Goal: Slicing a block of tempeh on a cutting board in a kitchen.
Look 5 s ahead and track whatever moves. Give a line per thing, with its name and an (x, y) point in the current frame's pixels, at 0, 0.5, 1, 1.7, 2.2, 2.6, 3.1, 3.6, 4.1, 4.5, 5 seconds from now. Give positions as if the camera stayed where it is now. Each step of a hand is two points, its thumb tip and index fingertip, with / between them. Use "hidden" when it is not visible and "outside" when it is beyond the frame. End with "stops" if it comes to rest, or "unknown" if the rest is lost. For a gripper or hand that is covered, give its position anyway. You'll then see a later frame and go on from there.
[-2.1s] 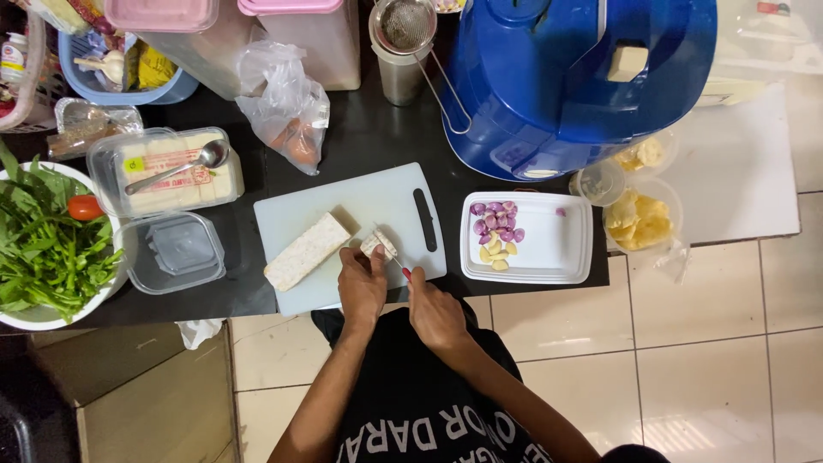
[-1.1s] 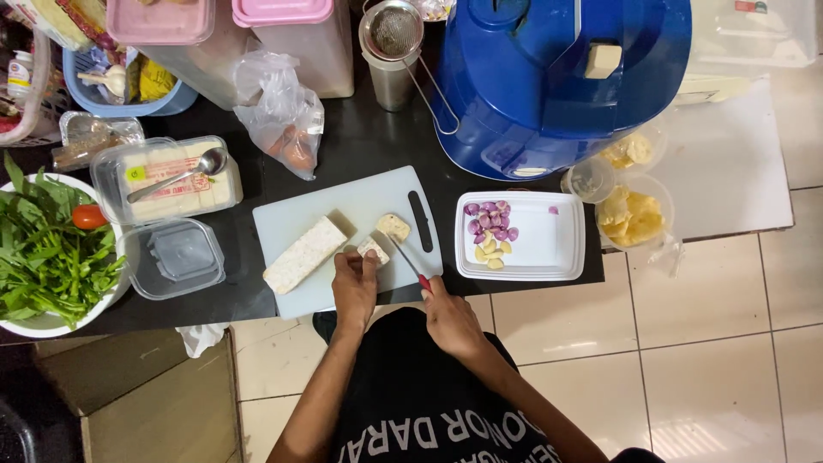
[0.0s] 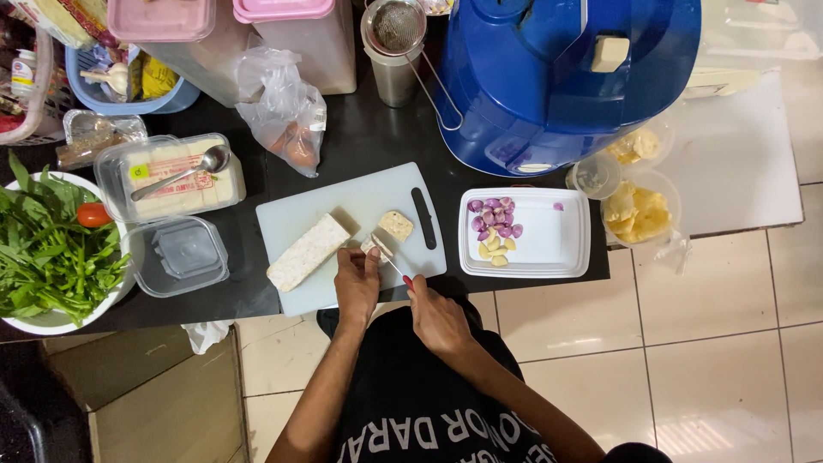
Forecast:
red-handled knife: (395, 265) (393, 263) (391, 263) (409, 266) (391, 268) (388, 266) (390, 269) (396, 270) (409, 273) (394, 197) (382, 199)
left hand: (376, 248)/(365, 255) (376, 251)/(366, 258) (374, 250)/(364, 257) (376, 250)/(365, 257) (372, 252)/(367, 256) (372, 252)/(367, 259) (372, 253)/(367, 258) (372, 253)/(366, 258) (367, 267)/(361, 259) (388, 262)/(359, 242) (386, 264)/(361, 246)
right hand: (410, 294)/(418, 290) (409, 292)/(417, 290) (408, 289)/(416, 284) (425, 301)/(430, 291) (406, 299)/(415, 293) (405, 297)/(413, 290) (404, 295)/(413, 289) (411, 300)/(420, 293) (423, 299)/(429, 294) (408, 220)/(409, 213) (399, 218)/(401, 213)

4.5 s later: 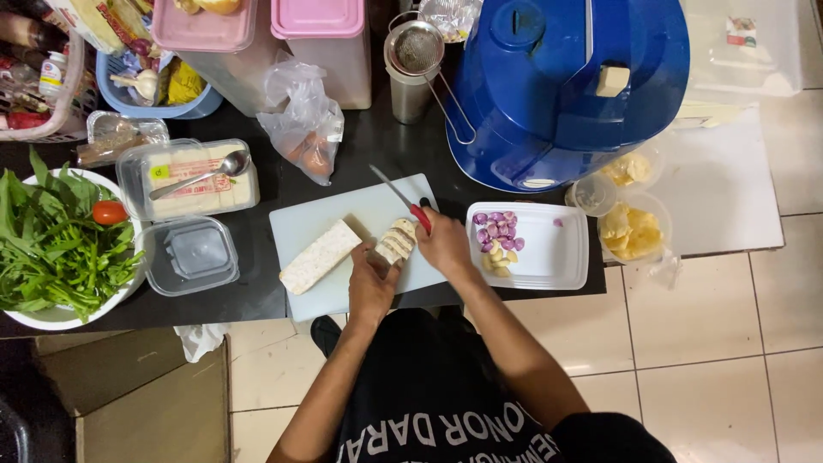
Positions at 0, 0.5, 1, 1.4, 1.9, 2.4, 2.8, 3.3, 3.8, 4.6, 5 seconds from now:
red-handled knife: (405, 202) (393, 204) (420, 198) (483, 279) (445, 202) (371, 266) (346, 284) (337, 286) (326, 293) stops
rounded tempeh end slice: (405, 228) (405, 228) (405, 228) (409, 229) (398, 225) (285, 272) (244, 294) (251, 293) (248, 288) (246, 279) (249, 275)
left hand: (399, 263)/(370, 245) (397, 266)/(372, 248) (394, 260)/(380, 239) (419, 241)/(393, 215) (420, 245)/(391, 200) (270, 277)/(281, 236) (224, 301)/(235, 251) (231, 298)/(232, 247) (232, 294)/(230, 248) (226, 290)/(222, 245) (232, 288)/(224, 245)
right hand: (418, 224)/(419, 217) (409, 221)/(411, 218) (428, 218)/(434, 220) (469, 291)/(469, 293) (427, 232)/(426, 230) (408, 282)/(394, 251) (389, 301)/(373, 255) (377, 305)/(361, 257) (370, 312)/(350, 271) (362, 314)/(350, 275) (362, 316)/(350, 277)

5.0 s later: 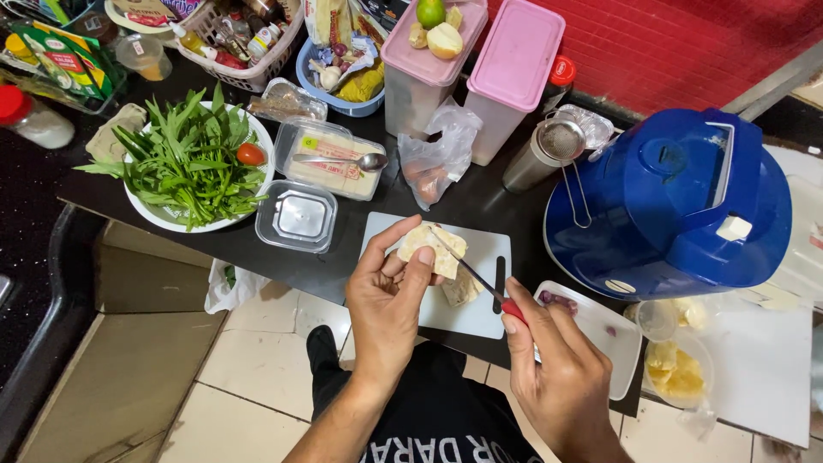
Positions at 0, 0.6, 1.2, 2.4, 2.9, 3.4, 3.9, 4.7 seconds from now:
red-handled knife: (485, 284) (489, 243) (441, 236) (474, 203) (544, 241) (578, 289) (578, 292) (551, 270)
short tempeh chunk, cut into slices: (460, 289) (460, 289) (460, 289) (460, 289) (468, 288) (475, 287) (475, 273) (477, 252)
rounded tempeh end slice: (432, 248) (440, 257) (444, 261) (446, 263) (480, 280) (495, 256) stops
left hand: (427, 251)/(420, 219) (446, 265)/(431, 235) (451, 273)/(440, 242) (451, 271)/(446, 242) (480, 283)/(478, 267) (474, 316)/(477, 256) (478, 302)/(476, 265) (507, 278)/(503, 277)
right hand: (507, 316)/(516, 281) (475, 265)/(488, 248) (459, 257)/(471, 239) (472, 253)/(473, 250) (524, 282)/(525, 283) (558, 321)/(555, 322) (558, 326)/(555, 327) (533, 297)/(531, 299)

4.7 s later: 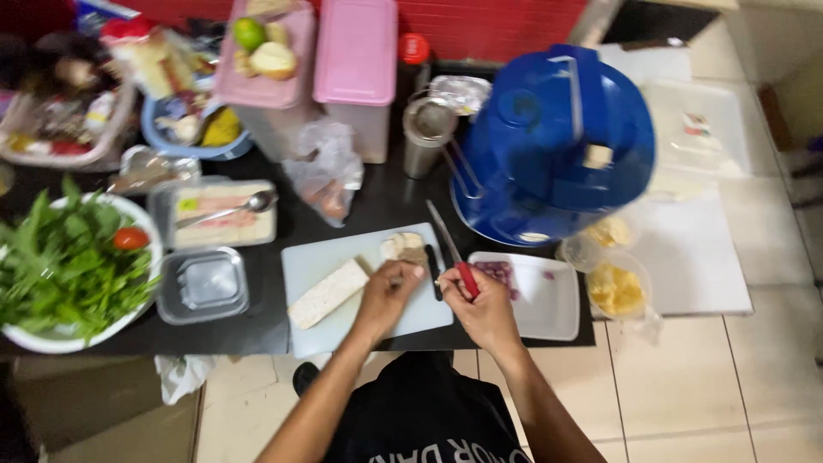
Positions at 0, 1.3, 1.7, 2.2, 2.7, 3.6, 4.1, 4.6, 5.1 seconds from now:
red-handled knife: (453, 252) hidden (425, 260) (394, 293) (405, 302) (401, 298) (391, 303) (399, 306) (409, 304)
long tempeh block: (328, 293) (328, 293) (328, 293) (331, 293) (340, 298) (346, 300) (343, 300) (348, 292) (351, 296)
left hand: (420, 272)/(419, 270) (172, 392)/(166, 390) (184, 419)/(161, 410) (350, 307)/(323, 272) (360, 315)/(327, 275) (360, 318)/(353, 282) (358, 314)/(361, 286) (359, 311)/(335, 279) (361, 319)/(344, 280)

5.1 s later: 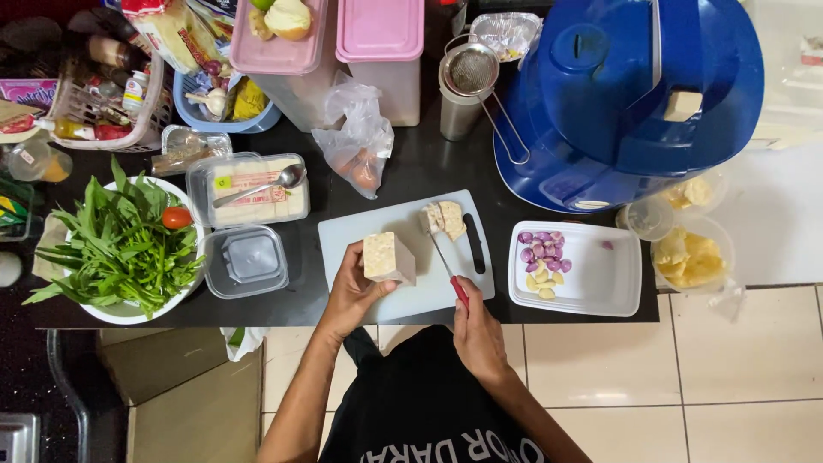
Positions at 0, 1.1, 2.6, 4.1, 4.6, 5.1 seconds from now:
red-handled knife: (446, 268) (449, 265) (420, 260) (420, 260) (418, 262) (426, 273)
long tempeh block: (386, 260) (391, 277) (380, 262) stops
left hand: (396, 283)/(379, 244) (392, 303)/(383, 259) (401, 272)/(402, 244) stops
right hand: (457, 303)/(461, 279) (460, 303)/(464, 279) (437, 302)/(435, 271) (433, 299)/(431, 268) (434, 306)/(431, 271) (445, 321)/(446, 287)

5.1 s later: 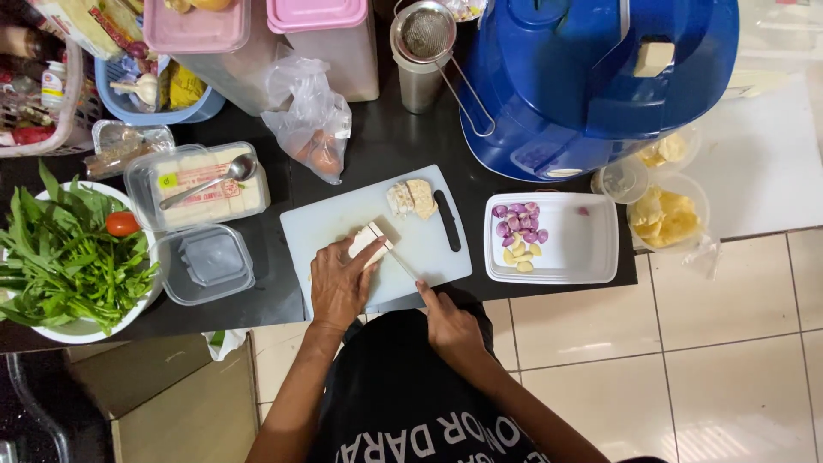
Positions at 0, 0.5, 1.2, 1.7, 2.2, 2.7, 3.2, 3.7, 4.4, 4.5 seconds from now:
red-handled knife: (404, 264) (401, 258) (397, 259) (393, 258) (392, 259) (393, 259) (400, 266) (441, 251) (446, 263) (436, 259)
long tempeh block: (358, 252) (360, 258) (357, 261) (354, 261) (348, 262) (346, 264) (353, 267) (356, 274) (356, 274) (369, 267)
square tempeh slices: (379, 233) (379, 233) (379, 233) (379, 233) (379, 233) (379, 233) (379, 233) (396, 224) (395, 204) (395, 204)
left hand: (373, 264)/(379, 237) (373, 268)/(372, 244) (373, 269)/(372, 243) (372, 269)/(371, 244) (370, 270)/(372, 241) (368, 270)/(376, 242) (369, 269)/(366, 238) (403, 242)/(374, 210) (388, 252)/(358, 199) (383, 275)/(359, 226)
right hand: (427, 311)/(426, 277) (419, 300)/(414, 268) (416, 302)/(409, 269) (415, 304)/(408, 268) (412, 300)/(406, 264) (413, 298)/(402, 263) (426, 312)/(421, 277) (456, 293)/(456, 266) (459, 303)/(460, 274) (452, 304)/(450, 275)

